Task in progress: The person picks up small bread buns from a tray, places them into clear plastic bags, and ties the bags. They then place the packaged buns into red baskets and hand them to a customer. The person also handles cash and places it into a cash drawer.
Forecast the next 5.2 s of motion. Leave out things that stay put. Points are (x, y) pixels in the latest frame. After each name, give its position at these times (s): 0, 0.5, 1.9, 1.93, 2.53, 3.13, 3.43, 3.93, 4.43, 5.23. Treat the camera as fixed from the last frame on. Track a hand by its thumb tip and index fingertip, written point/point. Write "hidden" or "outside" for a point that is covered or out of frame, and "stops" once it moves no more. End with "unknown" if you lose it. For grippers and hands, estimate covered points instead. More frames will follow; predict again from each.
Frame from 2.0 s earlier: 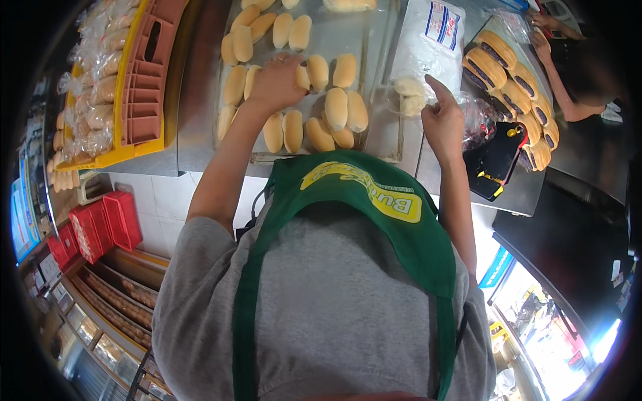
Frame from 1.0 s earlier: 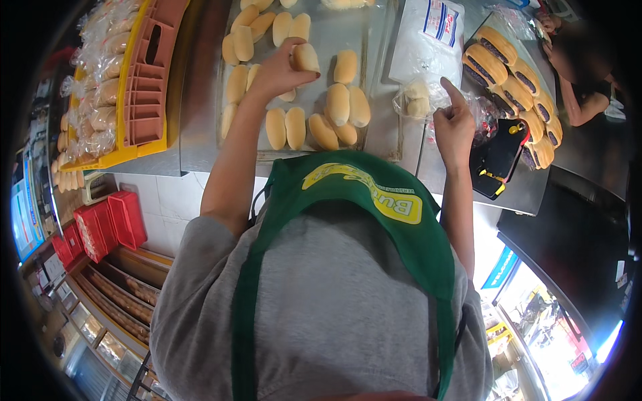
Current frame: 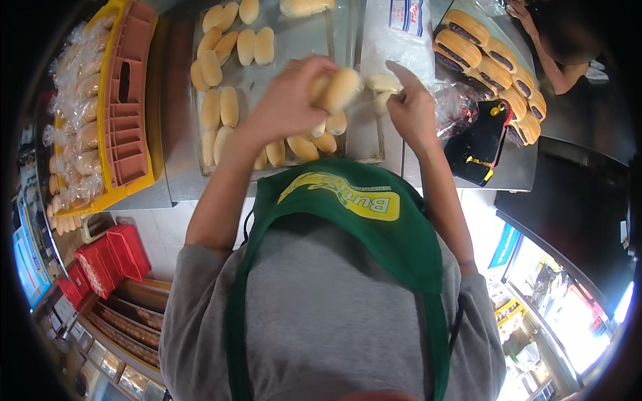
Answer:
clear plastic bag of buns: (384, 92) (403, 105) (409, 92) (409, 90) (390, 81) (377, 100) (379, 105) (372, 108) (388, 106) (415, 104)
pair of small bread buns: (334, 89) (405, 107) hidden hidden hidden hidden hidden hidden hidden hidden
small pale bread bun: (317, 126) hidden (365, 139) stops
small golden bread bun: (312, 77) (312, 77) (312, 77) (313, 78) (370, 76) (385, 90) (390, 94) (386, 93) hidden hidden
left hand: (319, 108)/(331, 69) (373, 118)/(394, 106) (310, 73)/(301, 51) (313, 79)/(303, 57) (359, 93)/(366, 67) (371, 103)/(375, 83) (390, 106)/(391, 87) (377, 97)/(375, 80) (416, 109)/(415, 104) (400, 108)/(397, 104)
right hand: (396, 96)/(390, 64) (376, 125)/(366, 83) (441, 98)/(438, 68) (441, 97)/(438, 66) (401, 81)/(393, 51) (407, 71)/(408, 67) (401, 75)/(386, 73) (394, 84)/(387, 79) (432, 92)/(431, 71) (428, 104)/(428, 105)

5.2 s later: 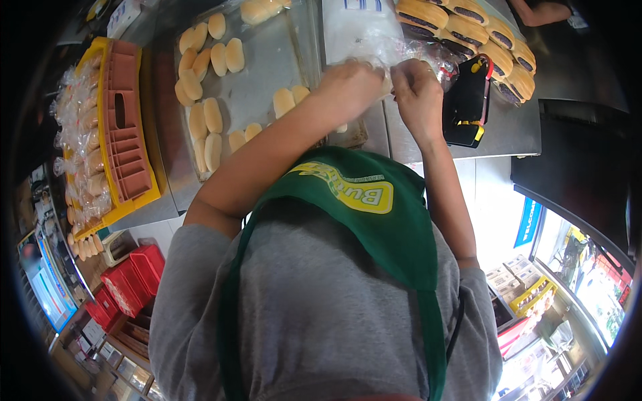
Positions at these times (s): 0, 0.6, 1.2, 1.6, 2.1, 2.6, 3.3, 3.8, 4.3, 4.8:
clear plastic bag of buns: (385, 76) (392, 81) (366, 58) (354, 65) (381, 133) (420, 92) (424, 117) (435, 119) (405, 110) (405, 102)
small oblong bread bun: (213, 115) (213, 115) (226, 105) (247, 100) stops
small oblong bread bun: (198, 120) (198, 120) (209, 100) (238, 87) stops
left hand: (371, 84)/(369, 81) (367, 88)/(374, 74) (234, 113)/(219, 92) (341, 89)/(334, 44) (418, 99)/(428, 91) (400, 124)/(426, 115) (421, 168)/(445, 89) (404, 136)/(402, 108) (412, 110)/(407, 74) (387, 53)/(411, 60)
right hand: (396, 73)/(398, 74) (410, 82)/(403, 76) (411, 63)/(397, 34) (387, 73)/(372, 44) (373, 112)/(380, 76) (459, 65)/(433, 44) (451, 95)/(429, 73) (471, 105)/(446, 82) (436, 80)/(425, 76) (489, 104)/(454, 62)

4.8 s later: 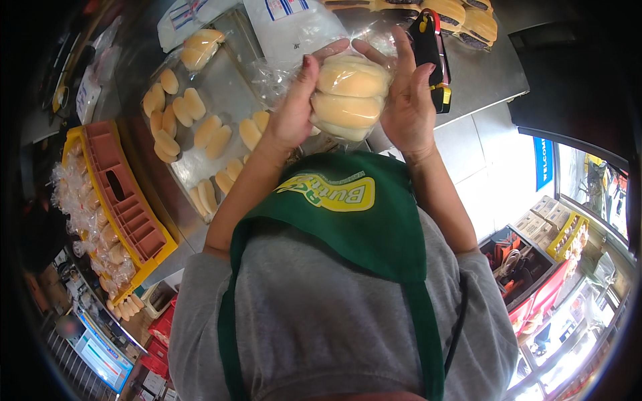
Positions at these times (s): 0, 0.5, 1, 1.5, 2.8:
clear plastic bag of buns: (349, 97) (363, 102) (340, 123) (343, 82) (380, 121)
left hand: (309, 57)/(344, 49) (369, 78)/(373, 58) (396, 81)/(389, 68) (455, 200)/(463, 188) (366, 138)/(383, 99)
right hand: (435, 65)/(387, 33) (404, 73)/(375, 50) (351, 122)/(345, 91) (376, 68)/(373, 44) (402, 86)/(390, 80)

